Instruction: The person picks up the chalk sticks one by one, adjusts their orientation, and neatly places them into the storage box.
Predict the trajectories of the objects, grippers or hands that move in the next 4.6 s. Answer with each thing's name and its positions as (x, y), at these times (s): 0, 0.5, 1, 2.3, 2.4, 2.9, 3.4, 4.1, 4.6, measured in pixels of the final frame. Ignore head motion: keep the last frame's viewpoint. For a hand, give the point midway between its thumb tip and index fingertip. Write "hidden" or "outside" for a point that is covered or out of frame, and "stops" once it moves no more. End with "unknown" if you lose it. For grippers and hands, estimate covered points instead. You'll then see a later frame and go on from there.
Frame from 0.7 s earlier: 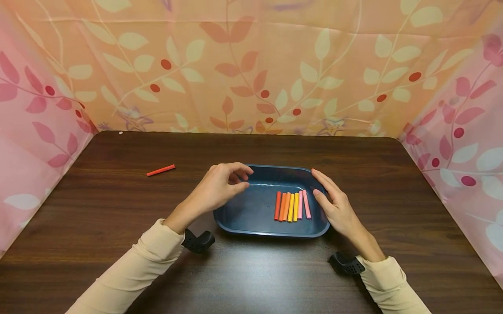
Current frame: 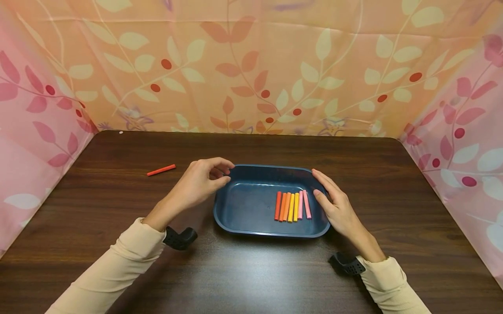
red chalk stick: (161, 170) (161, 170) (161, 170) (161, 170) (161, 170) (164, 171) (168, 173) (174, 172) (179, 173)
left hand: (230, 174) (216, 171) (200, 166) (171, 165) (169, 166) (165, 169) (170, 170) (177, 168) (183, 167)

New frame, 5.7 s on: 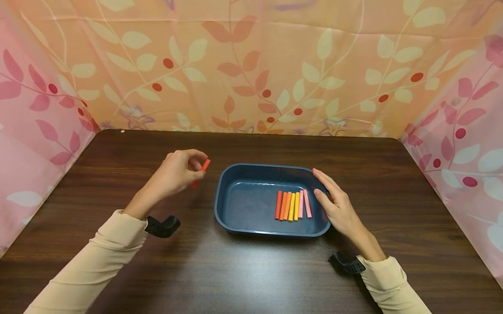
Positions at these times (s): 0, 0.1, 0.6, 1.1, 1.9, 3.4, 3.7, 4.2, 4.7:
red chalk stick: (201, 173) (204, 174) (221, 178) (236, 184) (256, 192) (271, 201) (274, 204) stops
left hand: (203, 167) (206, 167) (224, 171) (239, 176) (259, 185) (275, 193) (274, 193) (273, 191) (274, 187)

